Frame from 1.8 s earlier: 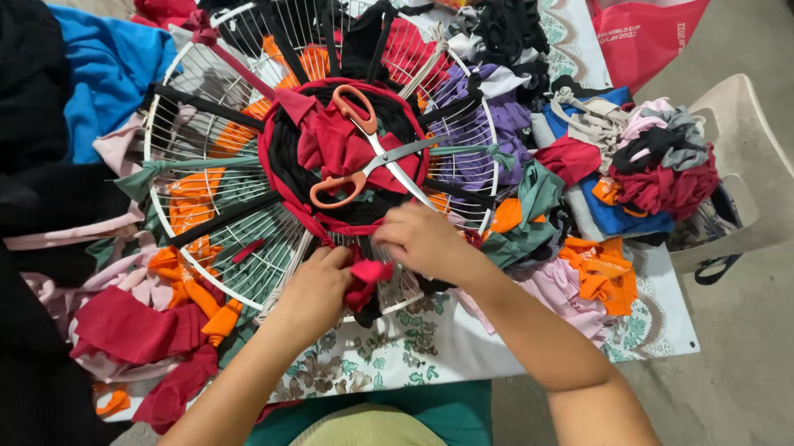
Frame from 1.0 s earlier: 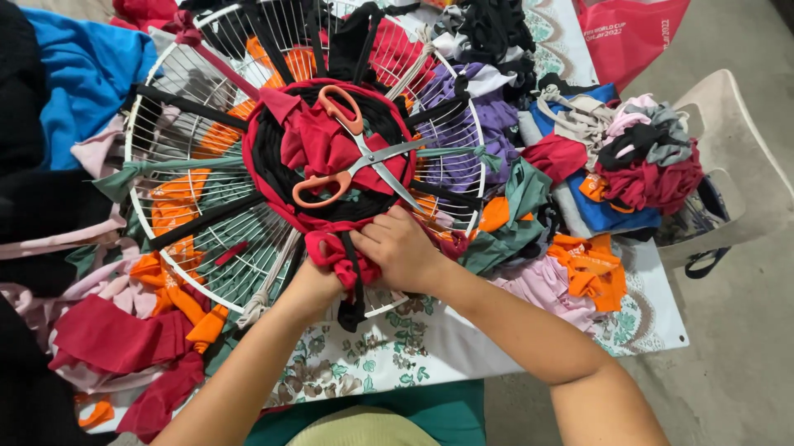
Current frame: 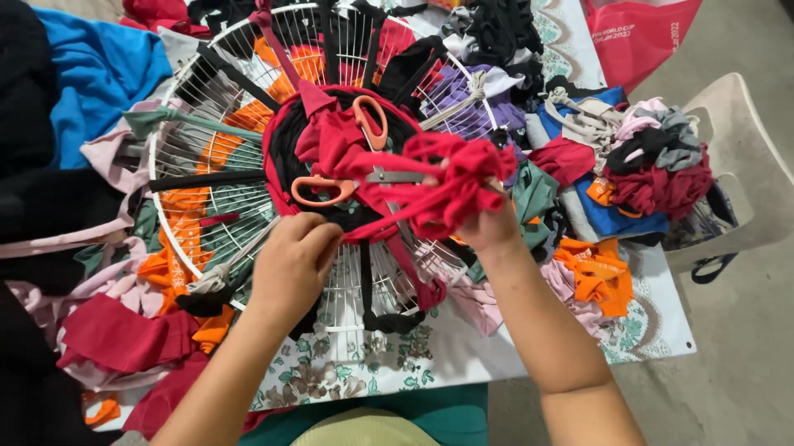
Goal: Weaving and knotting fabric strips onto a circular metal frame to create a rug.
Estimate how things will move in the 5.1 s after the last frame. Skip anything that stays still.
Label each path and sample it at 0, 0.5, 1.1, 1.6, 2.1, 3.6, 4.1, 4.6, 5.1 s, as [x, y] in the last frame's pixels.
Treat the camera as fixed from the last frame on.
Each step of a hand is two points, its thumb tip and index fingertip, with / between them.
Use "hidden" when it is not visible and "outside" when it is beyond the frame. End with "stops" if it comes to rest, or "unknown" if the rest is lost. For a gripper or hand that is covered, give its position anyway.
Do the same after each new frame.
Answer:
orange-handled scissors: [370, 171] [370, 171] [369, 182] [386, 130] [351, 148] stops
bundle of red fabric strips: [454, 183] [405, 229] [403, 267] [409, 262] [399, 261] [366, 243] [414, 224] [423, 195] [444, 178]
left hand: [338, 243]/[338, 233] [382, 282]/[360, 228] [394, 281]/[405, 269] [405, 286]/[399, 275] [394, 280]/[388, 275] [343, 295]/[342, 262] [344, 298]/[328, 259] [379, 235]/[376, 217] [385, 248]/[388, 177]
right hand: [412, 238]/[403, 205] [390, 262]/[377, 228] [409, 198]/[395, 174] [416, 176]/[402, 144] [405, 247]/[406, 250] [397, 234]/[393, 225] [474, 195]/[462, 172] [426, 199]/[441, 143] [479, 169]/[486, 129]

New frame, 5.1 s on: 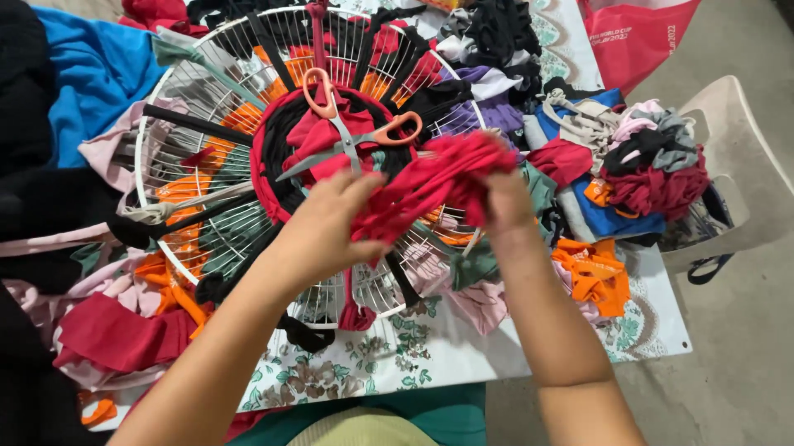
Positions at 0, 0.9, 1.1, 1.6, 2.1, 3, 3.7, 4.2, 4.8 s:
bundle of red fabric strips: [440, 180] [441, 191] [446, 200] [429, 284] [400, 302] [382, 286] [405, 253] [349, 257] [399, 248]
left hand: [382, 248]/[385, 178] [440, 216]/[444, 149] [424, 210]/[424, 146] [417, 273]/[421, 265] [384, 270]/[391, 258] [386, 271]/[388, 238] [305, 274]/[315, 248] [316, 271]/[313, 242] [401, 289]/[403, 221]
right hand: [475, 170]/[482, 131] [425, 207]/[421, 182] [456, 184]/[451, 146] [428, 228]/[418, 232] [409, 265]/[367, 234] [400, 268]/[394, 253] [423, 260]/[408, 241] [368, 255]/[360, 242] [380, 234]/[382, 226]

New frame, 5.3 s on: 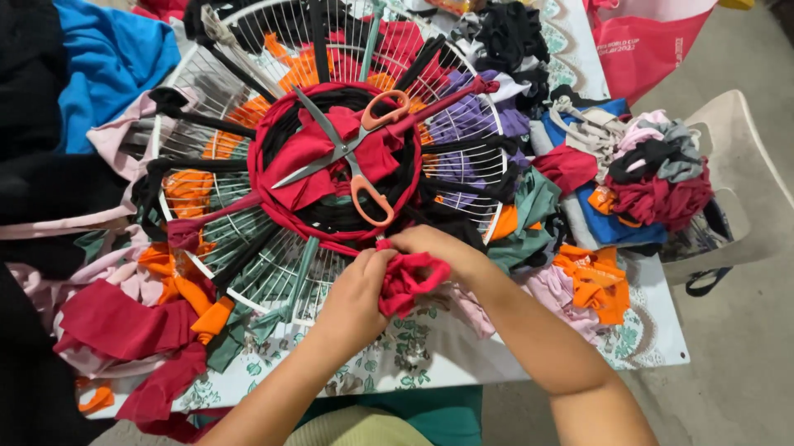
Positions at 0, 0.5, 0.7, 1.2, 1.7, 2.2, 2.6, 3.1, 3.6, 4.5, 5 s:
round white wire frame with woven rug: [333, 164] [334, 167] [330, 166] [334, 167] [347, 176] stops
bundle of red fabric strips: [408, 278] [383, 280] [380, 269] [382, 266] [438, 203] [470, 180] [419, 192] [413, 191] [445, 204] [436, 271] [411, 247]
left hand: [407, 302]/[397, 255] [363, 270]/[360, 253] [376, 274]/[367, 258] [367, 290]/[362, 241] [340, 270]/[337, 236] [438, 251]/[415, 216] [408, 234]/[418, 197] [407, 230]/[415, 200] [428, 242]/[439, 210] [422, 301]/[426, 266] [418, 255]/[410, 245]
right hand: [398, 271]/[387, 259] [394, 293]/[372, 235] [393, 295]/[375, 237] [415, 275]/[390, 250] [448, 226]/[446, 194] [470, 211]/[471, 172] [437, 243]/[436, 200] [435, 271]/[429, 267] [447, 218]/[441, 206] [447, 248]/[404, 235] [452, 278]/[413, 231]

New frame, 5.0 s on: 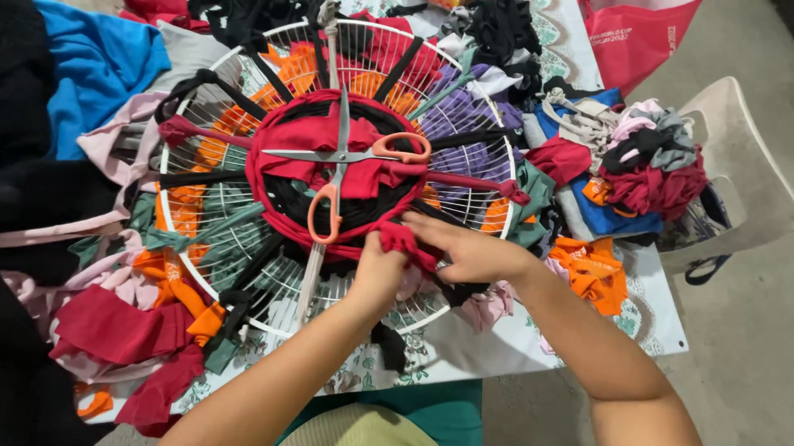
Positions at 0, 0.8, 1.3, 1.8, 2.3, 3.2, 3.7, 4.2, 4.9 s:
bundle of red fabric strips: [403, 244] [431, 235] [458, 185] [392, 233] [394, 216] [400, 251] [406, 252] [438, 229] [436, 211]
left hand: [411, 252]/[403, 241] [416, 282]/[396, 231] [372, 316]/[372, 299] [352, 279]/[363, 216] [391, 247]/[401, 199] [399, 274]/[400, 252] [390, 284]/[380, 240] [311, 279]/[322, 254] [398, 252]/[413, 160]
right hand: [446, 275]/[405, 228] [457, 241]/[425, 210] [487, 182]/[469, 181] [412, 251]/[390, 211] [432, 223]/[414, 204] [401, 285]/[387, 233] [420, 268]/[399, 234] [439, 245]/[435, 217] [412, 224]/[421, 196]

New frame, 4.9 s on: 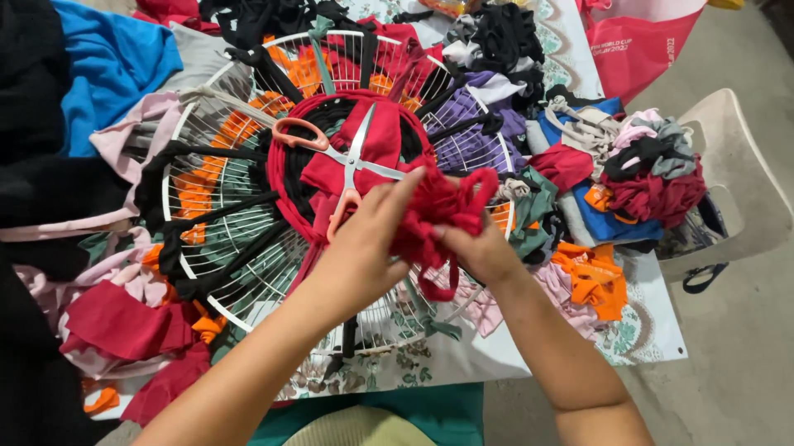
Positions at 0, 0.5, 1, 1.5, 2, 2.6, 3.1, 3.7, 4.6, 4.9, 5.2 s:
round white wire frame with woven rug: [345, 180] [345, 180] [345, 180] [344, 181] [348, 182] [356, 193] [357, 188] [360, 186] [354, 182] stops
bundle of red fabric strips: [443, 217] [428, 247] [405, 293] [382, 267] [397, 265] [474, 229] [434, 266] [393, 290] [444, 258] [460, 247] [446, 218]
left hand: [405, 257]/[421, 167] [414, 290]/[422, 256] [379, 316]/[386, 291] [379, 280]/[382, 261] [378, 284]/[373, 250] [354, 281]/[354, 240] [423, 294]/[436, 250] [371, 288]/[388, 272] [357, 275]/[367, 256] [351, 263]/[351, 240] [412, 261]/[414, 178]
right hand: [419, 229]/[428, 203] [448, 256]/[405, 188] [415, 272]/[382, 245] [406, 301]/[376, 248] [409, 276]/[395, 251] [466, 227]/[475, 210] [463, 236]/[444, 209] [415, 300]/[402, 270] [447, 272]/[433, 246] [445, 269]/[436, 239] [434, 226]/[438, 202]

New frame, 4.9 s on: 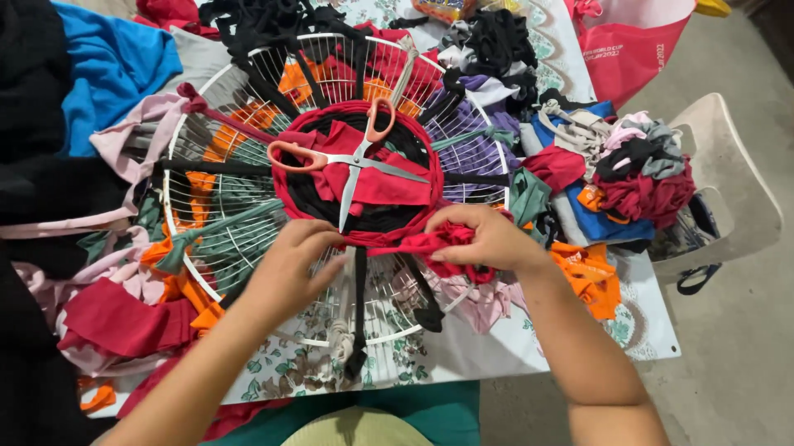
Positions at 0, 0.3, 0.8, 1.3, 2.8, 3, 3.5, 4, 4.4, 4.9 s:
round white wire frame with woven rug: [347, 181] [347, 180] [347, 180] [347, 180] [339, 167] [344, 170] [350, 176] [350, 176] [350, 176] [347, 170]
bundle of red fabric strips: [454, 245] [440, 216] [438, 215] [449, 266] [379, 265] [403, 264] [409, 227] [375, 254] [398, 297] [384, 288]
left hand: [347, 262]/[346, 239] [407, 259]/[407, 176] [444, 222]/[448, 179] [436, 280]/[447, 254] [368, 275]/[365, 252] [337, 285]/[342, 248] [381, 282]/[369, 196] [406, 252]/[406, 223] [407, 301]/[412, 279] [373, 293]/[378, 278]
right hand: [440, 267]/[430, 238] [428, 224]/[432, 200] [481, 181]/[461, 149] [442, 263]/[436, 256] [391, 281]/[369, 246] [417, 265]/[401, 235] [422, 225]/[416, 189] [435, 246]/[416, 231] [407, 289]/[395, 256] [408, 291]/[383, 252]

